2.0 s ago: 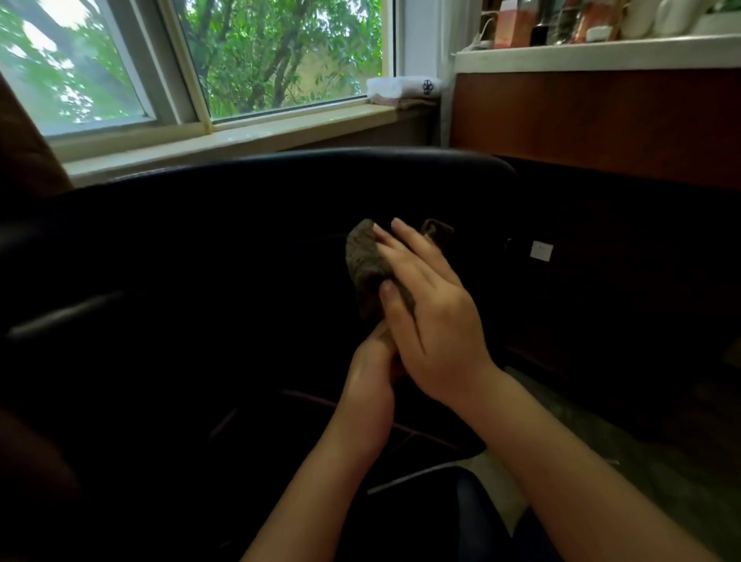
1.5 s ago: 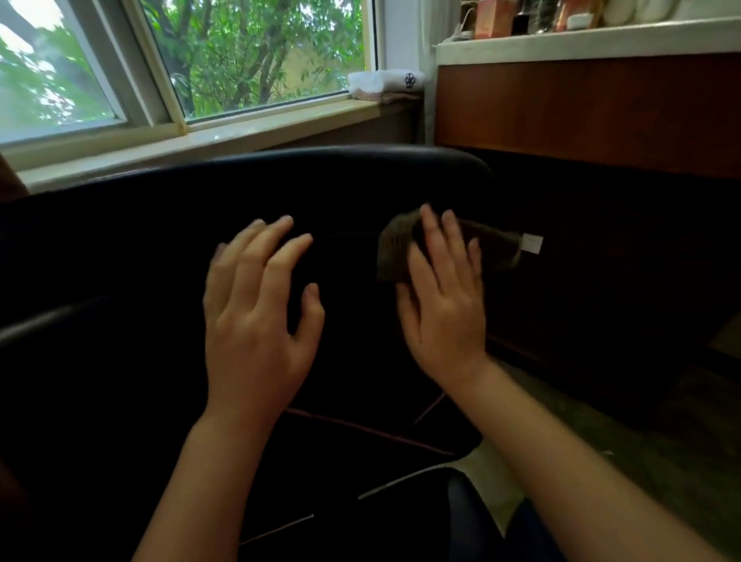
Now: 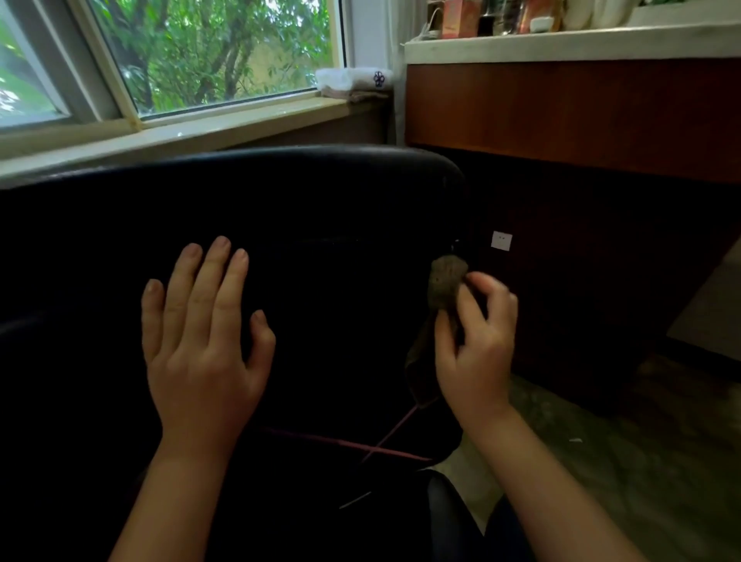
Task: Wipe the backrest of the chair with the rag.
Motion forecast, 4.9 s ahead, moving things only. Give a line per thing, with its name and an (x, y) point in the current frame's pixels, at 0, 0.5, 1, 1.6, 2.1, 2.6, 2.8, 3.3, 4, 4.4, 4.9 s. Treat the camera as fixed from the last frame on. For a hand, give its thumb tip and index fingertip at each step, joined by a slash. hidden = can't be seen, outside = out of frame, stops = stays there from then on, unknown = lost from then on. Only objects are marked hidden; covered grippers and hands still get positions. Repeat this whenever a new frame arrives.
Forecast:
dark olive-brown rag: (442, 295) (441, 296) (417, 244) (330, 241) (404, 370) (418, 446) (412, 400) (423, 459) (411, 470) (401, 394) (392, 399)
left hand: (244, 302)/(226, 251) (241, 302)/(223, 251) (241, 304)/(226, 252) (236, 313)/(223, 258) (278, 487)/(270, 442) outside/(336, 522) outside/(338, 525) outside outside outside outside
right hand: (451, 304)/(456, 277) (445, 297)/(455, 274) (360, 274)/(382, 232) (336, 263)/(319, 231) (387, 392)/(385, 365) (409, 471)/(384, 455) (397, 424)/(389, 395) (424, 469)/(386, 469) (414, 484)/(380, 478) (403, 412)/(383, 403) (380, 418)/(375, 398)

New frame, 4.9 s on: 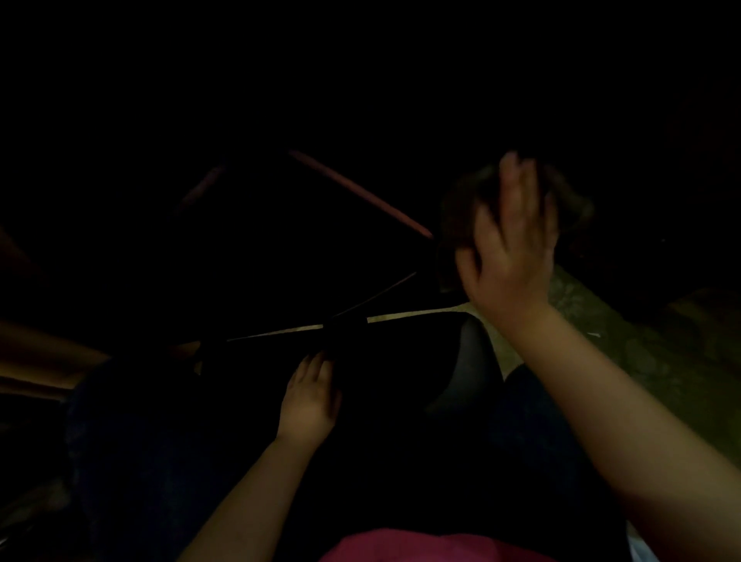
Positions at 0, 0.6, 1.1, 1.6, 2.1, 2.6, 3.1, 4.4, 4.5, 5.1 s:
dark olive-brown rag: (492, 203) (444, 188) (492, 164) (328, 133) outside (110, 285) (143, 296) (392, 243) (467, 164) (486, 279)
left hand: (338, 391)/(330, 371) (333, 385)/(332, 344) (309, 356)/(308, 319) (125, 314)/(129, 299) (55, 325)/(50, 300) (47, 362)/(67, 346) (76, 361)/(93, 347) (257, 323)/(266, 309) (277, 320)/(288, 306) (368, 332)/(375, 317)
right hand: (469, 223)/(471, 197) (393, 216)/(409, 171) (450, 185)/(479, 134) (300, 175)/(301, 116) outside (100, 317)/(90, 301) (142, 330)/(96, 310) (393, 265)/(375, 233) (430, 209)/(436, 167) (478, 288)/(456, 268)

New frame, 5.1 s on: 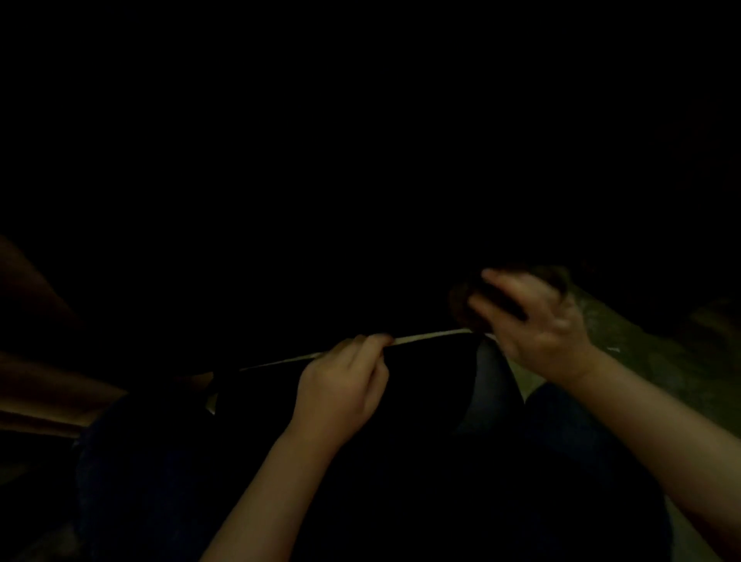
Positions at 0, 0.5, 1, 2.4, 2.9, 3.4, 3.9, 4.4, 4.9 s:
dark olive-brown rag: (498, 295) (489, 343) (497, 344) (313, 357) (308, 367) (395, 227) (299, 71) outside outside
left hand: (382, 355)/(389, 339) (331, 376)/(330, 357) (336, 386)/(329, 368) (264, 391)/(265, 370) (230, 410)/(234, 392) (265, 301)/(277, 271) outside outside outside
right hand: (491, 305)/(467, 286) (494, 351)/(480, 325) (487, 348)/(502, 330) (297, 356)/(303, 344) (311, 364)/(304, 355) (431, 221)/(416, 195) (232, 38)/outside outside outside

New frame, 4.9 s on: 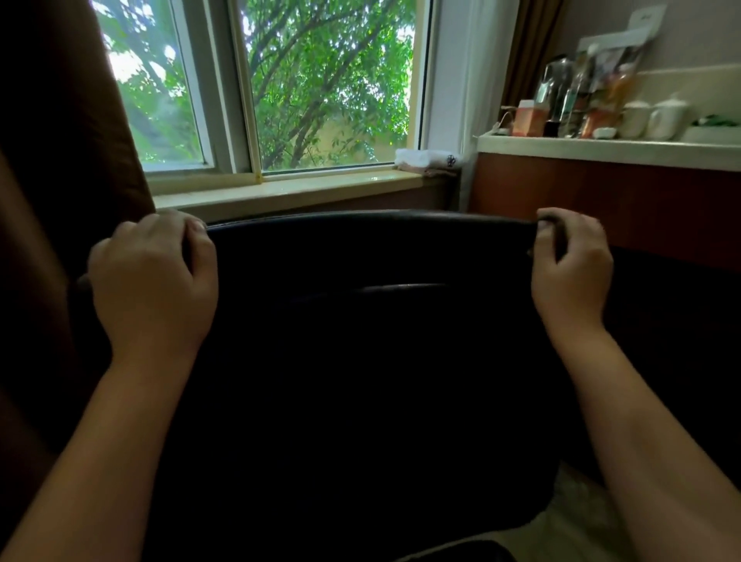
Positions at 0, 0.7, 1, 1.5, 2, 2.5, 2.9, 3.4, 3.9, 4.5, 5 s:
dark olive-brown rag: (553, 241) (257, 327) (225, 336) (330, 298) (458, 297) (553, 306) (577, 299) (566, 301) (560, 358) (532, 556) (456, 561)
left hand: (188, 222)/(189, 235) outside/(26, 254) outside/(11, 275) (172, 277)/(187, 266) (328, 297)/(328, 286) (442, 336)/(440, 297) (481, 365)/(482, 316) (480, 369)/(489, 321) (481, 417)/(491, 373) outside/(443, 547) outside
right hand: (547, 221)/(538, 215) (123, 270)/(122, 251) (104, 376)/(101, 374) (251, 308)/(241, 298) (429, 287)/(416, 275) (556, 318)/(556, 298) (581, 305)/(578, 290) (573, 315)/(570, 291) (576, 380)/(558, 355) outside/(529, 541) outside/(453, 555)

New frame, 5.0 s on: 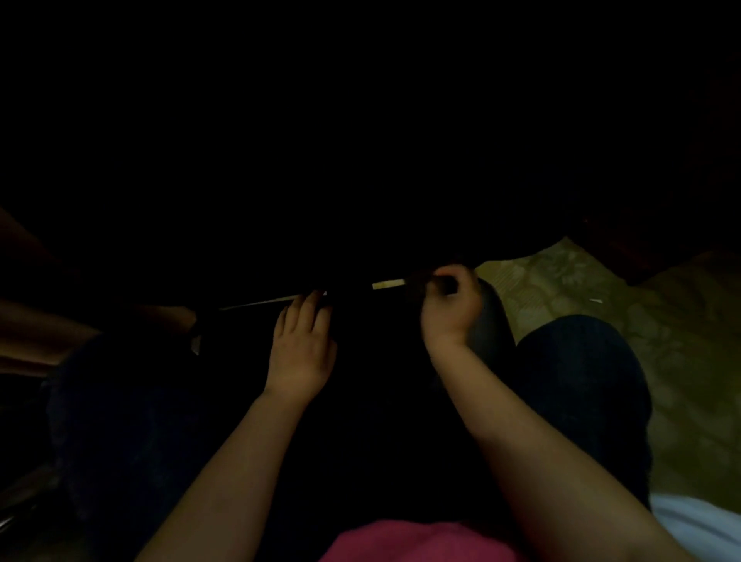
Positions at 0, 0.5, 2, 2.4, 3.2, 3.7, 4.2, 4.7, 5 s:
dark olive-brown rag: (438, 284) (327, 290) (179, 312) (26, 245) outside hidden hidden hidden outside
black leather swivel chair: (318, 156) (318, 156) (318, 156) (318, 156) (318, 156) (318, 156) (318, 156) (341, 146) (368, 162)
left hand: (331, 340)/(326, 310) (280, 319)/(260, 291) (186, 317)/(176, 297) (50, 240)/(39, 209) outside unknown
right hand: (440, 288)/(435, 278) (321, 291)/(322, 286) (360, 303)/(350, 295) (309, 299)/(292, 296) outside unknown

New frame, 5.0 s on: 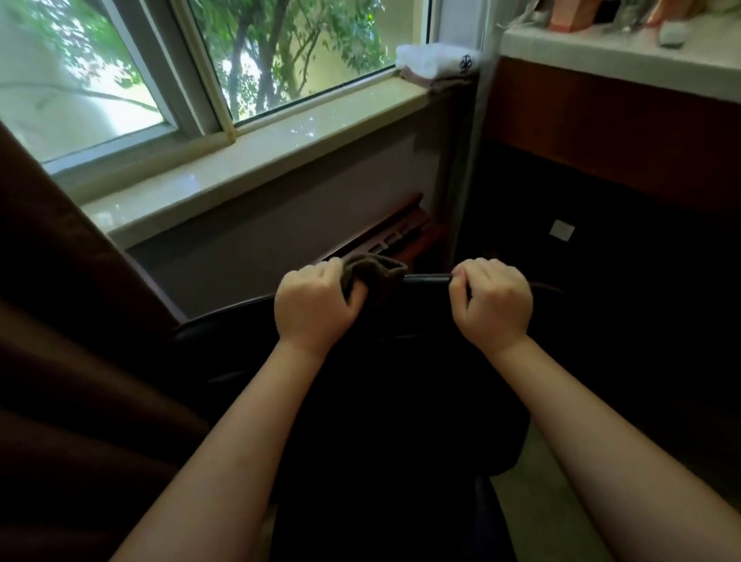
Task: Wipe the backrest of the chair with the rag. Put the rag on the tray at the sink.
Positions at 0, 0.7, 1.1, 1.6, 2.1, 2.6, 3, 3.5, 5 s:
dark olive-brown rag: (370, 273) (474, 258) (437, 261) (467, 384) (582, 532) outside outside hidden outside
black leather swivel chair: (376, 411) (444, 408) (456, 434) (500, 531) outside outside outside outside outside
left hand: (357, 269)/(335, 287) (468, 260)/(458, 241) (425, 271)/(425, 246) (470, 393)/(441, 387) (567, 550)/(606, 506) outside outside unknown
right hand: (465, 263)/(463, 279) (585, 282)/(576, 302) (534, 286)/(533, 293) (698, 390)/(697, 380) outside/(735, 465) outside outside outside (414, 504)/(447, 510)

